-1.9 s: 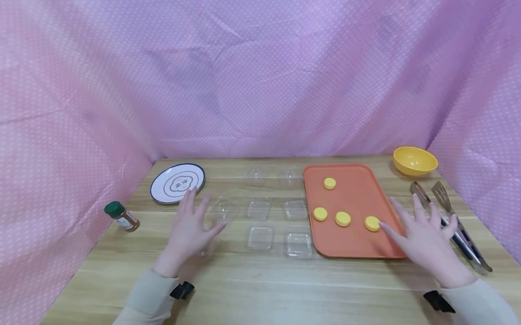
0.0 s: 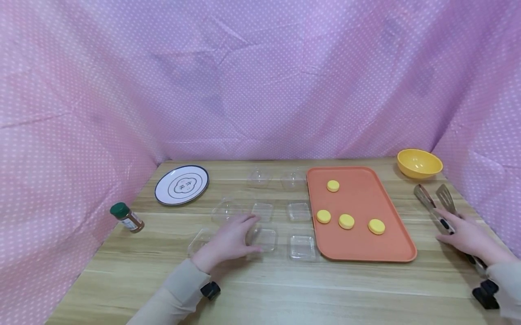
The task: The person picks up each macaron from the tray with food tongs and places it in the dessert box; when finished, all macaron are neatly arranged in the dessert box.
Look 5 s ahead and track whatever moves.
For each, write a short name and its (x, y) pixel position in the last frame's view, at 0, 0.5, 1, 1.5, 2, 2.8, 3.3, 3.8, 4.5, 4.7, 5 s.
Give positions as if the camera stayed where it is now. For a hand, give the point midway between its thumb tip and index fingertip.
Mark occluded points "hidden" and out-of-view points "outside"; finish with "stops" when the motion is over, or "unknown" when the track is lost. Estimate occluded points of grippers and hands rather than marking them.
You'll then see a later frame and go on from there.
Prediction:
metal food tongs: (454, 227) (448, 229) (441, 228) (434, 221) (426, 223) (427, 226) (429, 235) (429, 239) (429, 237) (429, 237) (426, 232)
right hand: (439, 223) (438, 222) (430, 224) (424, 217) (417, 214) (416, 226) (422, 239) (420, 241) (422, 240) (422, 239) (420, 234)

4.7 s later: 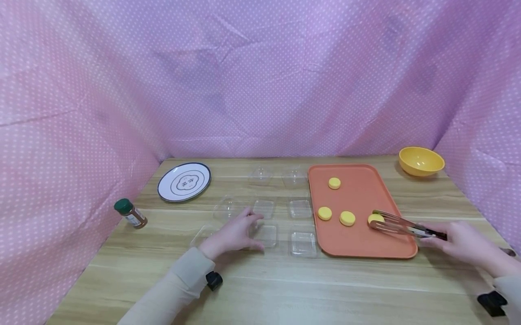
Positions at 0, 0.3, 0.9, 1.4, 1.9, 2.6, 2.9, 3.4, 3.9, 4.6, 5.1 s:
metal food tongs: (429, 234) (425, 229) (400, 224) (356, 225) (328, 227) (313, 229) (311, 229) (309, 228) (312, 227) (337, 224) (355, 224)
yellow macaron: (376, 220) (373, 216) (347, 210) (307, 217) (281, 225) (269, 231) (267, 231) stops
right hand: (422, 236) (420, 232) (391, 224) (346, 228) (320, 231) (307, 233) (303, 234) (299, 234) (304, 233) (328, 228) (346, 226)

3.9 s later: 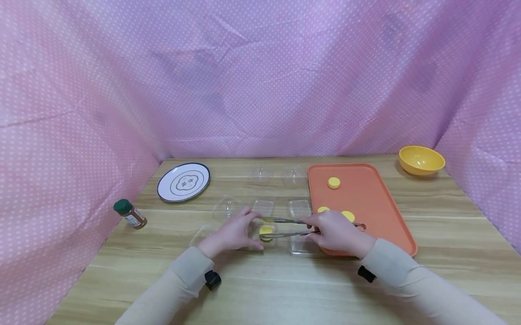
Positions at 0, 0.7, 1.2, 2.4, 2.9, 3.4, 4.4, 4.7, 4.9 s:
metal food tongs: (311, 227) (336, 224) (354, 224) (385, 229) (394, 228) (402, 228) (393, 230) stops
left hand: (262, 235) (261, 234) (264, 228) (304, 241) stops
right hand: (303, 233) (327, 228) (345, 226) (378, 231) (387, 230) (393, 230) (385, 233) stops

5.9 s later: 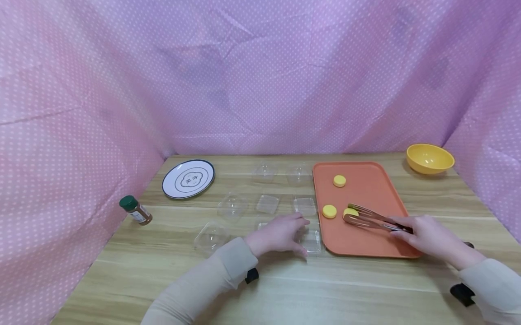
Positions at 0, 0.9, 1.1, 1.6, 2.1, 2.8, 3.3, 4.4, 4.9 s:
metal food tongs: (397, 227) (397, 230) (394, 230) (389, 234) (384, 238) (375, 244) (371, 243) (367, 240) (374, 238)
yellow macaron: (351, 215) (345, 216) (342, 217) (334, 223) (329, 229) (322, 240) (317, 239) (312, 239) (312, 239)
left hand: (308, 242) (308, 241) (308, 241) (308, 241) (309, 241) (309, 240) (309, 240) (308, 239) (310, 231)
right hand: (390, 228) (389, 229) (386, 230) (379, 236) (374, 241) (365, 249) (360, 248) (356, 243) (364, 241)

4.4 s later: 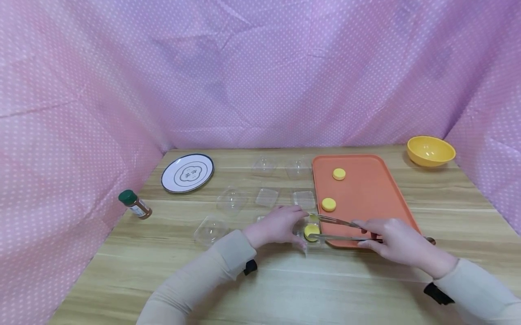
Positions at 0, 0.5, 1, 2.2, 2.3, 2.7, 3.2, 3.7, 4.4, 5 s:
metal food tongs: (366, 234) (372, 232) (377, 232) (378, 233) (379, 233) (381, 225) (384, 212) (382, 212) (374, 210) (370, 210)
left hand: (307, 233) (309, 226) (301, 200) stops
right hand: (355, 237) (363, 235) (369, 233) (370, 238) (369, 236) (371, 228) (375, 214) (372, 214) (365, 217) (361, 214)

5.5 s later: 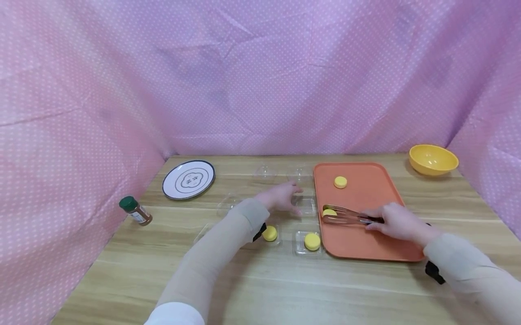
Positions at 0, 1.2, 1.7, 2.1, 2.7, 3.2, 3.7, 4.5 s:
metal food tongs: (370, 218) (362, 203) (355, 204) (350, 202) (353, 203) stops
yellow macaron: (330, 215) (321, 195) (313, 198) (309, 199) (305, 205) stops
left hand: (302, 204) (302, 203) (303, 204) (303, 204) (302, 204) (288, 195) (263, 198) (262, 205)
right hand: (362, 222) (354, 205) (346, 205) (342, 204) (346, 204) stops

